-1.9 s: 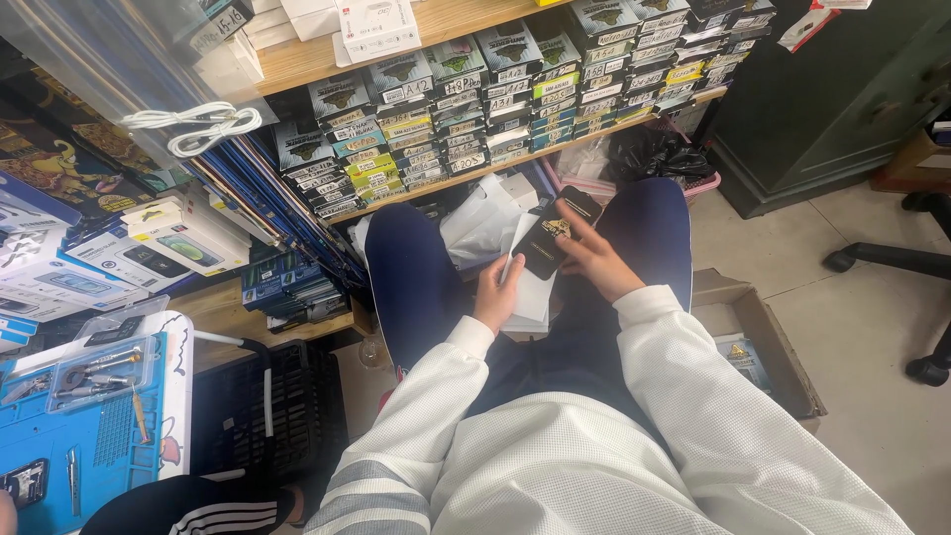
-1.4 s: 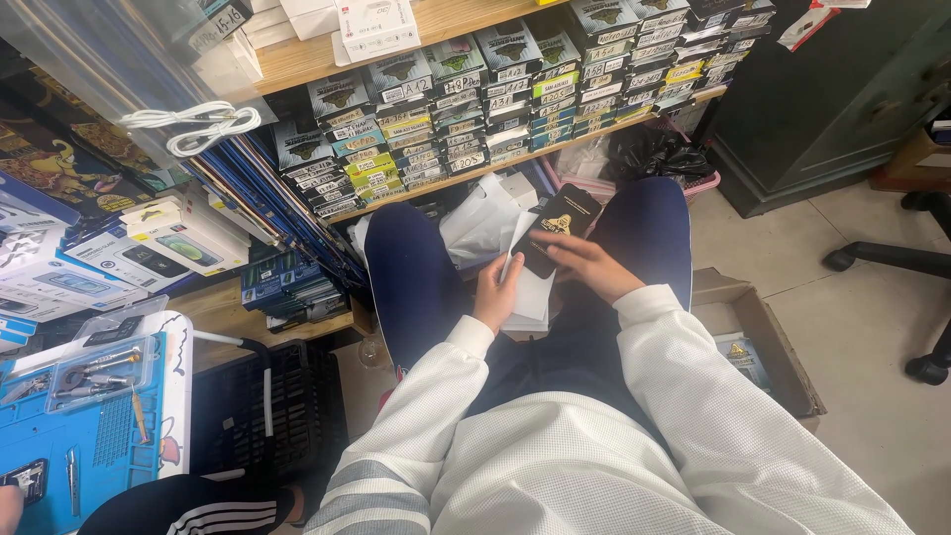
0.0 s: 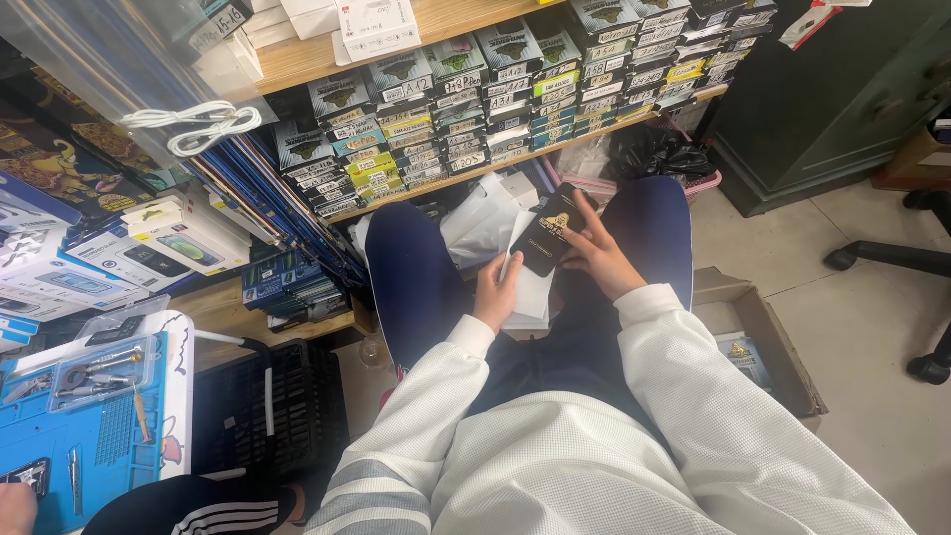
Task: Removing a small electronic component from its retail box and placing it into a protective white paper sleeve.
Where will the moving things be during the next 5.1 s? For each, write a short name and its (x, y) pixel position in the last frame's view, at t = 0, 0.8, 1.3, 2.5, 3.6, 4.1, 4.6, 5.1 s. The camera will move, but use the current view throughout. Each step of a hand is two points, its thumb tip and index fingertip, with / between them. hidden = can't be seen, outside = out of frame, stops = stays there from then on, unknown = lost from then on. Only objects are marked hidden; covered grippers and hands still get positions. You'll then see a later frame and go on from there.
right hand: (565, 232)/(576, 193) (561, 232)/(556, 206) (545, 255)/(534, 229) (543, 260)/(532, 234) (541, 269)/(524, 262) (545, 259)/(531, 264) (576, 222)/(590, 187) (557, 235)/(552, 210)

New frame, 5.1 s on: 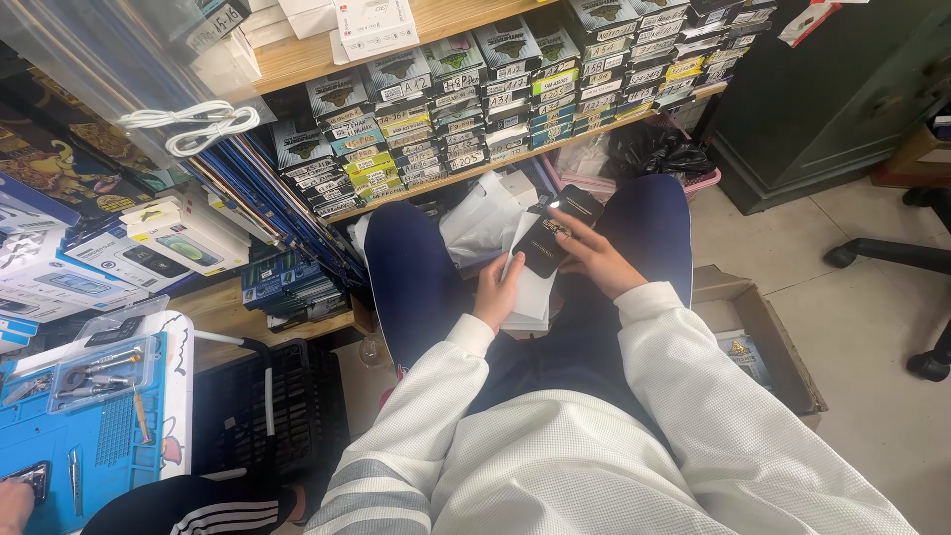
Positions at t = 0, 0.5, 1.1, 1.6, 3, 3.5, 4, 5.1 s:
black screen protector with gold logo: (557, 230) (559, 232) (561, 233) (563, 231) (590, 202) (591, 200) (573, 211) (565, 219)
stack of white paper sleeves: (522, 322) (522, 324) (522, 325) (521, 326) (519, 246) stops
left hand: (523, 250)/(530, 263) (525, 252)/(532, 265) (525, 253)/(533, 264) (530, 254)/(535, 263) (529, 259)/(533, 261) (533, 258)/(535, 262) (532, 259)/(537, 262) (539, 263)/(541, 266)
right hand: (557, 234)/(552, 209) (558, 236)/(559, 202) (582, 216)/(595, 183) (569, 230)/(567, 221) (603, 208)/(598, 195) (604, 210)/(596, 197) (585, 221)/(574, 213) (570, 232)/(570, 208)

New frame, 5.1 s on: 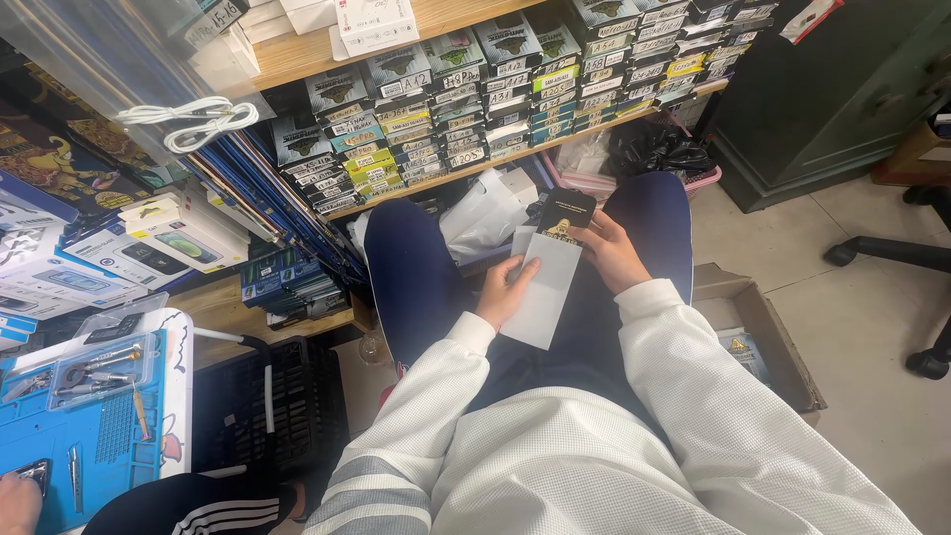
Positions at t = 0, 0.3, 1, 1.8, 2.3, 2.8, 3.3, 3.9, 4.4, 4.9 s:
white paper sleeve: (541, 290) (541, 290) (540, 288) (543, 272) (551, 259) (667, 196) (773, 323) (748, 415) hidden hidden
stack of white paper sleeves: (520, 242) (520, 242) (517, 242) (518, 244) (524, 305) (538, 278) (540, 279) stops
left hand: (539, 261)/(541, 264) (538, 260)/(539, 263) (534, 258)/(536, 261) (542, 252)/(531, 255) (535, 256)/(533, 257) (530, 252)/(549, 259) (532, 260)/(549, 266) (544, 257)/(560, 265) stops
right hand: (570, 230)/(569, 205) (570, 233)/(590, 185) (566, 232)/(557, 223) (570, 226)/(563, 227) (565, 224)/(561, 226) (713, 186)/(713, 182) (810, 346)/(812, 341) (769, 414)/(784, 423) (737, 417)/(746, 424) (733, 390)/(777, 403)

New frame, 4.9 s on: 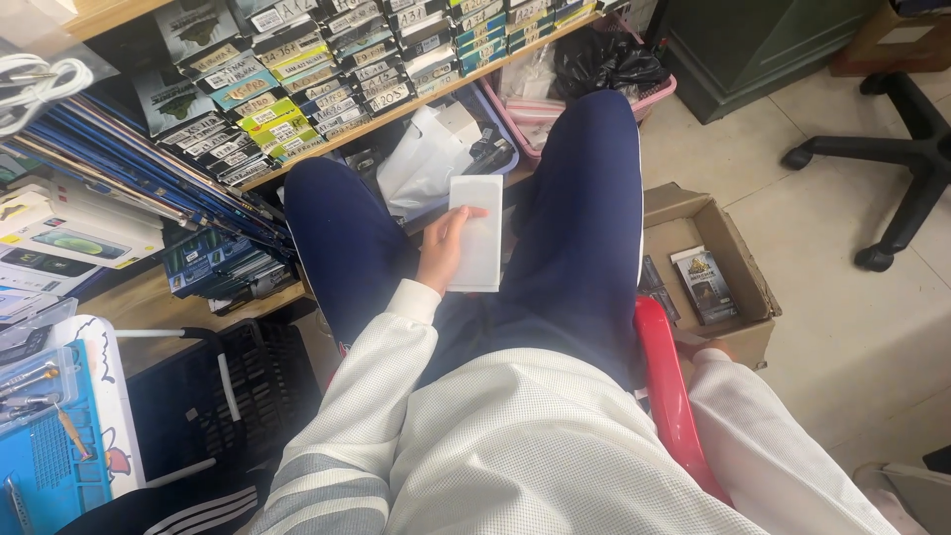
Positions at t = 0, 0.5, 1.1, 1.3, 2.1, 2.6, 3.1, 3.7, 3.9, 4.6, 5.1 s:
stack of white paper sleeves: (475, 233) (465, 233) (473, 235) (472, 227) (473, 235) (480, 235) (476, 235) (479, 235) (474, 234) (462, 251) (455, 254)
black screen protector with gold logo: hidden hidden hidden hidden hidden (500, 154) (500, 155) (511, 148) (521, 156) (500, 174) (489, 178)
left hand: (467, 209)/(490, 214) (458, 228)/(473, 214) (474, 230)/(472, 213) (464, 218)/(460, 197) (473, 220)/(470, 220) (470, 227)/(478, 235) (466, 223)/(475, 235) (467, 219)/(471, 240) (459, 216)/(466, 232) (456, 212)/(470, 233) (457, 214)/(460, 239)
right hand: (686, 319)/(728, 326) (671, 191)/(684, 189) (485, 193)/(484, 179) (500, 175)/(500, 163) (492, 176)/(496, 184) (514, 150)/(506, 161) (495, 156)/(499, 154) (519, 135)/(526, 127) (542, 130)/(563, 130) (525, 147)/(520, 141) (512, 158)/(527, 118)

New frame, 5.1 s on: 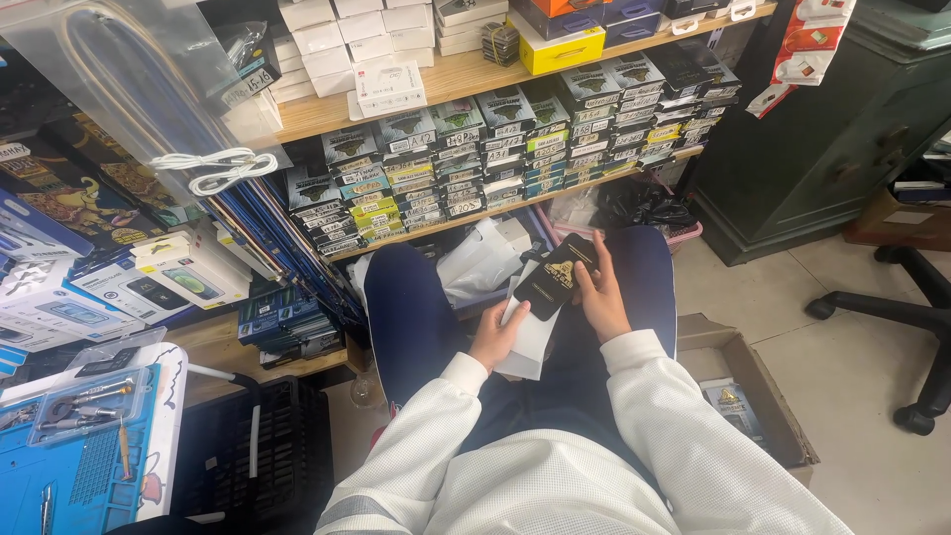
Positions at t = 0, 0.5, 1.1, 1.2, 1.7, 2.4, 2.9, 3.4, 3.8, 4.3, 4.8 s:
right hand: (580, 262)/(594, 234) (534, 304)/(523, 278) (573, 262)/(572, 240) (571, 266)/(577, 238) (533, 312)/(520, 291) (536, 300)/(527, 271) (552, 277)/(545, 255) (552, 276)/(555, 242) (538, 301)/(528, 277) (544, 292)/(531, 275) (542, 288)/(539, 258)

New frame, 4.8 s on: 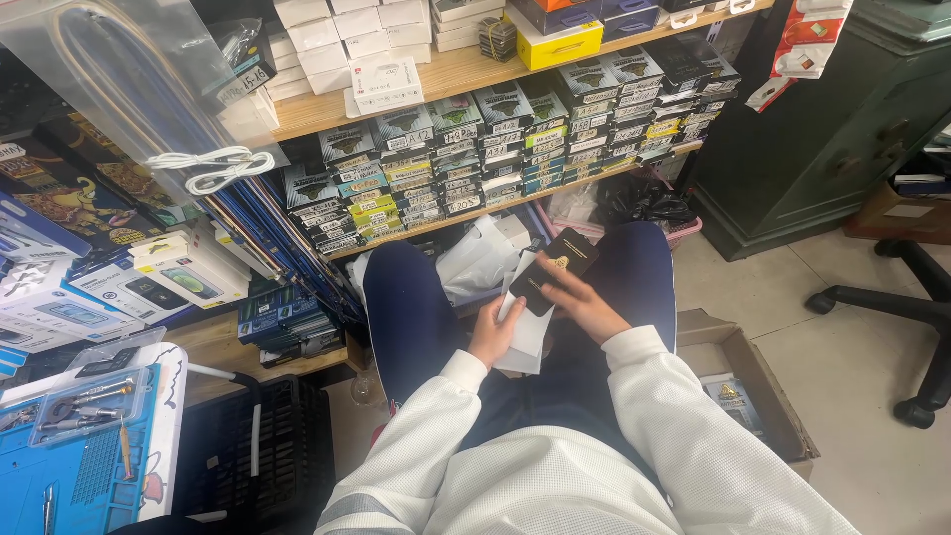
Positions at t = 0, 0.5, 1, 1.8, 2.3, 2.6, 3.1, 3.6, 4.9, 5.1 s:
right hand: (540, 284)/(537, 255) (545, 277)/(539, 255) (534, 299)/(529, 264) (565, 261)/(580, 228) (532, 310)/(518, 290) (546, 279)/(535, 261) (553, 278)/(555, 247) (537, 290)/(523, 273) (544, 285)/(529, 276) (568, 265)/(567, 240)

